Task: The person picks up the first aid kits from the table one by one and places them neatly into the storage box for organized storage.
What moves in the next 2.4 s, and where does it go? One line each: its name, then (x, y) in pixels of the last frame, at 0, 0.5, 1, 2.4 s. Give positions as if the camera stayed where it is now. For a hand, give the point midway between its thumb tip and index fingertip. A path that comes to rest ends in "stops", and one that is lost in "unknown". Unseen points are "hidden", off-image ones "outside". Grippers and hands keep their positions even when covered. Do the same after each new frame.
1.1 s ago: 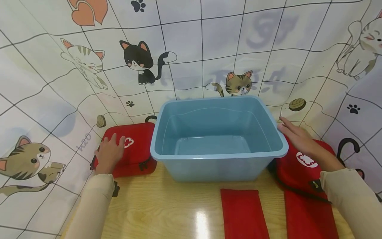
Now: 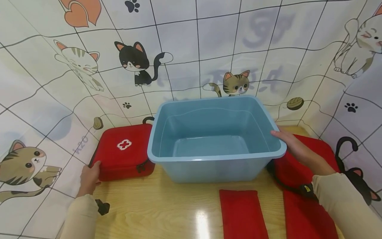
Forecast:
left hand: (96, 163) (95, 167) (93, 171) (96, 166)

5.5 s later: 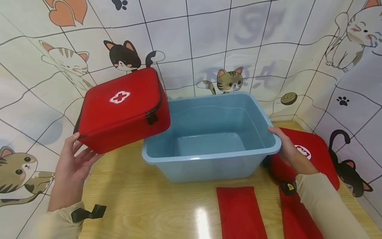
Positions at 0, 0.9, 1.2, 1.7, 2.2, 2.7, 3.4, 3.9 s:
red rectangular first aid case with cross logo: (123, 110) (157, 106) (167, 105) (185, 109) (189, 115) (198, 142) stops
left hand: (83, 134) (115, 123) (125, 121) (141, 122) (149, 124) (150, 125) (146, 127) (149, 129)

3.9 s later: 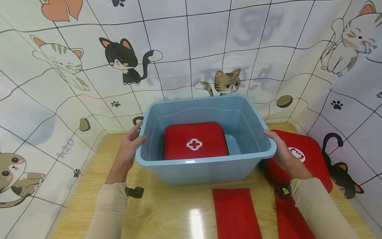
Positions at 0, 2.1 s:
right hand: (265, 128) (316, 164)

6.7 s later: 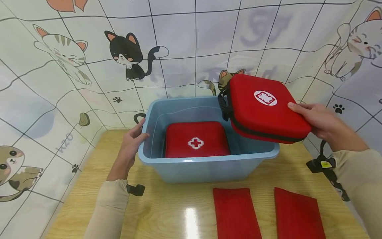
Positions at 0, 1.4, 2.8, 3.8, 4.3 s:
red first aid case with round white emblem: (265, 108) (224, 121) (219, 136) stops
right hand: (295, 104) (251, 112) (286, 127) (289, 175) (291, 187)

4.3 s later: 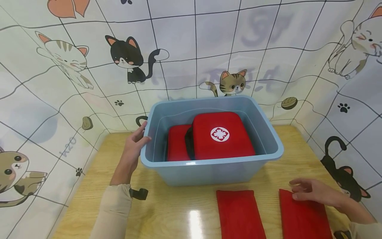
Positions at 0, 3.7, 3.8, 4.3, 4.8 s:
flat red fabric pouch: (305, 218) hidden (308, 107) (271, 103) (244, 102)

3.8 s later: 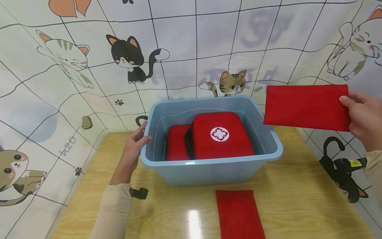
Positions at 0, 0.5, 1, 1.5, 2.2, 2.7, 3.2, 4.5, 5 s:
flat red fabric pouch: (307, 108) (270, 103) (244, 102) (230, 105) (224, 122) stops
right hand: (343, 92) (302, 87) (270, 85) (255, 88) (261, 89) (282, 101) (282, 126) (254, 189) (249, 191)

